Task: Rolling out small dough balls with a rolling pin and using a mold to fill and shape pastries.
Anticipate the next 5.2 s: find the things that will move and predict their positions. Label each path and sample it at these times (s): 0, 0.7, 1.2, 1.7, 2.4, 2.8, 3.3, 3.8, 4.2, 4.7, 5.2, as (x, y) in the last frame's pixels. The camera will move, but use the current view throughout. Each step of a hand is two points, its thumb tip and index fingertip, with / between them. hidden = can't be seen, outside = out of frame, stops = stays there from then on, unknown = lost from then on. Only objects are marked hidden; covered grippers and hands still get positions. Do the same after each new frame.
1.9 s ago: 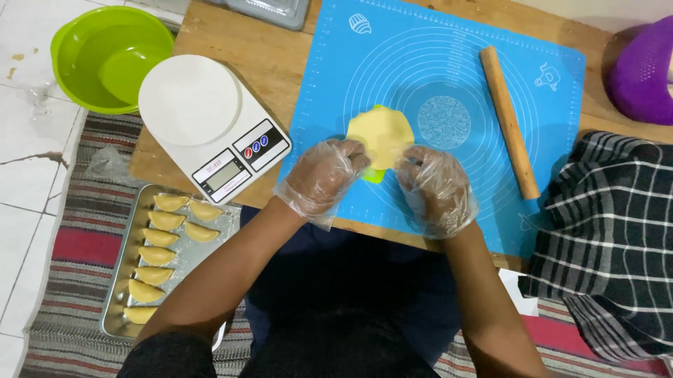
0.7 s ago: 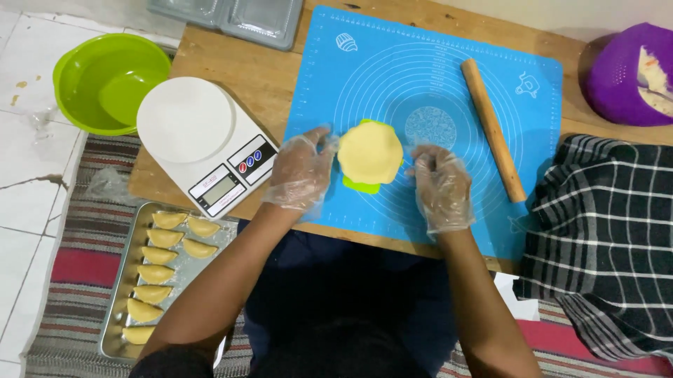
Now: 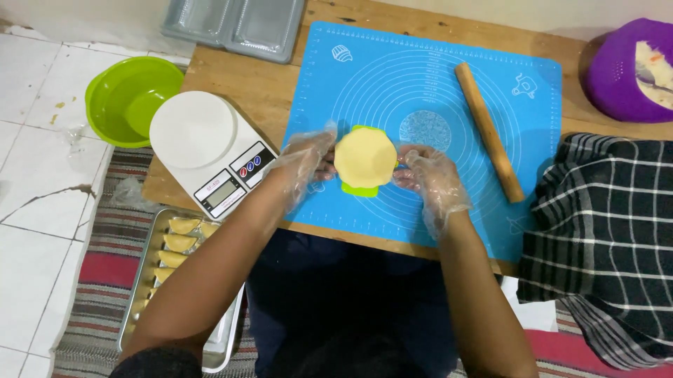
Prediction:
lime green pastry mold: (364, 162) (365, 158) (405, 118) (518, 71) (555, 71) (549, 75) (550, 86) (553, 89) (554, 90) (555, 94) (560, 94)
round dough wrapper: (365, 158) (366, 156) (404, 115) (518, 66) (557, 67) (552, 71) (552, 82) (555, 86) (557, 87) (558, 90) (563, 90)
metal spoon: (651, 80) (651, 80) (648, 78) (646, 78) (658, 67) (663, 64) (670, 60) outside outside outside outside
left hand: (334, 128)/(339, 149) (319, 123)/(361, 125) (360, 88)/(408, 89) (459, 38)/(515, 39) (507, 29)/(556, 36) (498, 35)/(550, 42) (506, 47)/(552, 52) (506, 45)/(559, 56) (508, 45)/(565, 57) (511, 49)/(565, 61) (515, 49)/(568, 62)
right hand: (408, 152)/(401, 150) (418, 148)/(407, 144) (629, 57)/(614, 59) outside/(669, 83) outside outside (659, 63)/(671, 68) outside outside outside outside

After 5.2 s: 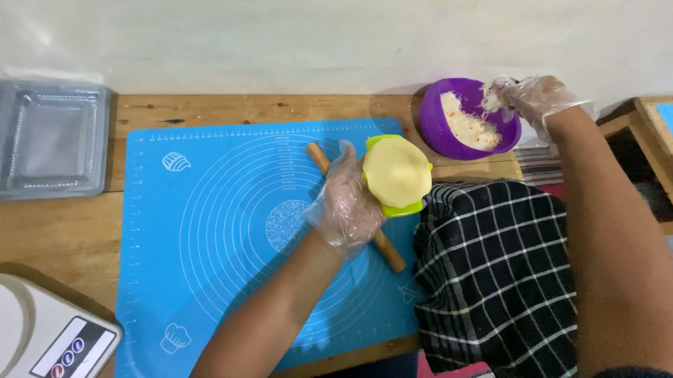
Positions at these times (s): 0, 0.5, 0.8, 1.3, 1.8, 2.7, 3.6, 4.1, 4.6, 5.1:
metal spoon: (502, 99) (533, 73) (435, 151) (419, 161) (441, 158) (427, 167) (474, 120) (479, 122) (483, 123) (472, 115)
portion of shredded filling: (490, 100) (513, 76) (418, 160) (405, 176) (403, 180) (399, 181) (396, 173) stops
left hand: (343, 142)/(393, 144) (347, 141)/(397, 144) (356, 144)/(403, 145) (358, 147)/(398, 144) (353, 144)/(400, 148) (355, 146)/(397, 145) (349, 144)/(392, 141) stops
right hand: (499, 81)/(513, 111) (528, 59)/(532, 67) (425, 145)/(439, 150) (430, 158)/(433, 166) (437, 165)/(462, 161) (442, 171)/(449, 158) (492, 129)/(492, 125) (451, 127)/(462, 130) (486, 99)/(482, 103) (478, 129)/(478, 118)

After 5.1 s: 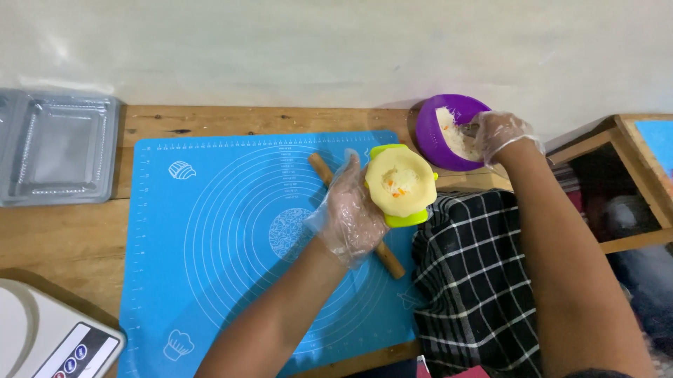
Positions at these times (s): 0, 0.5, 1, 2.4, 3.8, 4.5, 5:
lime green pastry mold: (400, 186) (402, 185) (405, 188) (406, 189) (368, 202) (250, 338) (236, 374)
round dough wrapper: (401, 182) (403, 182) (406, 185) (406, 185) (369, 200) (249, 336) (234, 373)
metal spoon: (469, 130) (471, 127) (519, 71) (427, 169) (463, 140) (433, 261) (433, 261)
portion of shredded filling: (397, 184) (400, 184) (404, 186) (403, 188) (365, 200) (246, 341) outside
left hand: (354, 151)/(394, 148) (357, 153)/(393, 150) (357, 151)/(402, 151) (363, 155)/(402, 155) (308, 161)/(373, 163) (170, 313)/(248, 285) (157, 346)/(235, 324)
right hand: (475, 143)/(475, 133) (477, 134)/(482, 129) (496, 76)/(520, 114) (419, 175)/(443, 170) (482, 154)/(478, 131) (306, 316)/(292, 285) (286, 336)/(292, 347)

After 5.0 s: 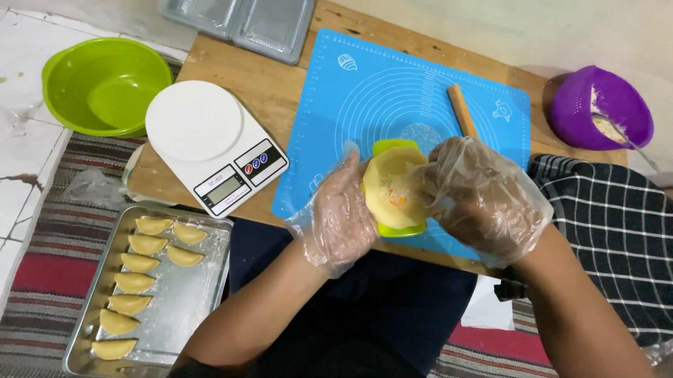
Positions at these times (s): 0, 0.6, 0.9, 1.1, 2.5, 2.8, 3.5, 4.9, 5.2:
lime green pastry mold: (399, 189) (397, 190) (393, 188) (389, 186) (395, 204) (399, 215) (390, 225) (400, 199) (398, 190)
round dough wrapper: (397, 188) (397, 189) (393, 186) (389, 184) (393, 201) (393, 210) (378, 219) (400, 195) (399, 185)
left hand: (354, 149)/(409, 154) (348, 148)/(405, 154) (344, 147)/(394, 154) (348, 147)/(384, 141) (351, 167)/(391, 167) (363, 178)/(405, 181) (390, 229)/(384, 200) (415, 210)/(396, 184) (409, 203)/(389, 178)
right hand: (431, 186)/(432, 195) (450, 182)/(428, 155) (461, 199)/(459, 158) (425, 239)/(454, 188) (413, 246)/(440, 183) (420, 233)/(435, 176) (386, 247)/(403, 209) (448, 178)/(405, 188) (442, 168)/(403, 182)

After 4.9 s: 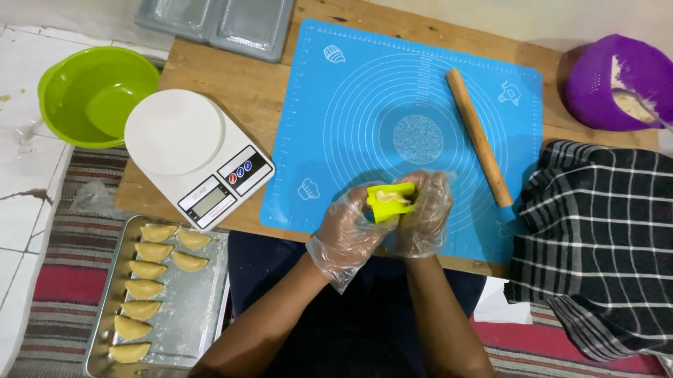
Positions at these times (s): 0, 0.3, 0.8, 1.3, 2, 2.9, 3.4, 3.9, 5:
lime green pastry mold: (390, 202) (388, 191) (389, 177) (386, 167) (389, 170) (387, 173) (373, 179) (374, 184) (372, 186)
left hand: (406, 213)/(384, 186) (399, 206)/(377, 179) (400, 187)/(379, 173) (399, 186)/(381, 156) (398, 188)/(382, 159) (404, 193)/(383, 165) (382, 176)/(373, 151) (381, 182)/(376, 158) (380, 180)/(376, 159)
right hand: (441, 176)/(397, 188) (435, 164)/(395, 181) (437, 162)/(396, 166) (380, 155)/(417, 165) (413, 160)/(405, 164) (429, 155)/(401, 169) (391, 152)/(386, 148) (378, 162)/(369, 150) (383, 165)/(377, 158)

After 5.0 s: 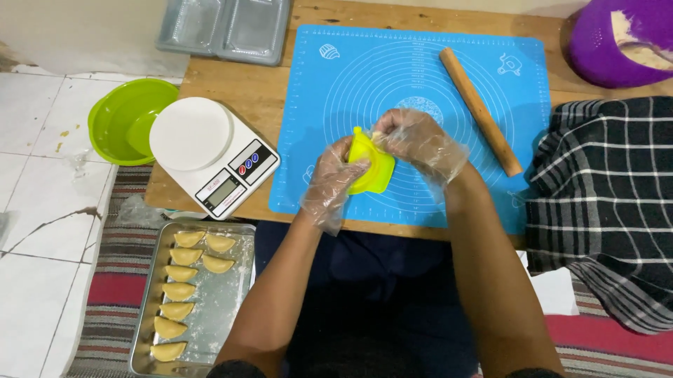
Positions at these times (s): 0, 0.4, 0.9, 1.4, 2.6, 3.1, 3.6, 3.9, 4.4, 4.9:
lime green pastry mold: (370, 163) (369, 161) (364, 160) (358, 154) (344, 137) (350, 135) (355, 138) stops
small dough scrap: (377, 138) (379, 138) (380, 140) (386, 148) (364, 170) (376, 186) (378, 187) (379, 187) (385, 189) (379, 169)
left hand: (376, 155)/(372, 138) (374, 154)/(371, 136) (369, 150)/(367, 134) (365, 141)/(360, 130) (335, 123)/(338, 123) (341, 125)/(343, 122) (351, 124)/(343, 118) (358, 127)/(347, 120) (351, 129)/(344, 124) (347, 127)/(348, 127)
right hand: (378, 141)/(372, 135) (376, 142)/(371, 136) (375, 143)/(369, 132) (371, 152)/(371, 143) (360, 164)/(367, 154) (364, 163)/(371, 151) (372, 164)/(374, 155) (373, 162)/(378, 155) (387, 188)/(386, 183) (376, 165)/(378, 156)

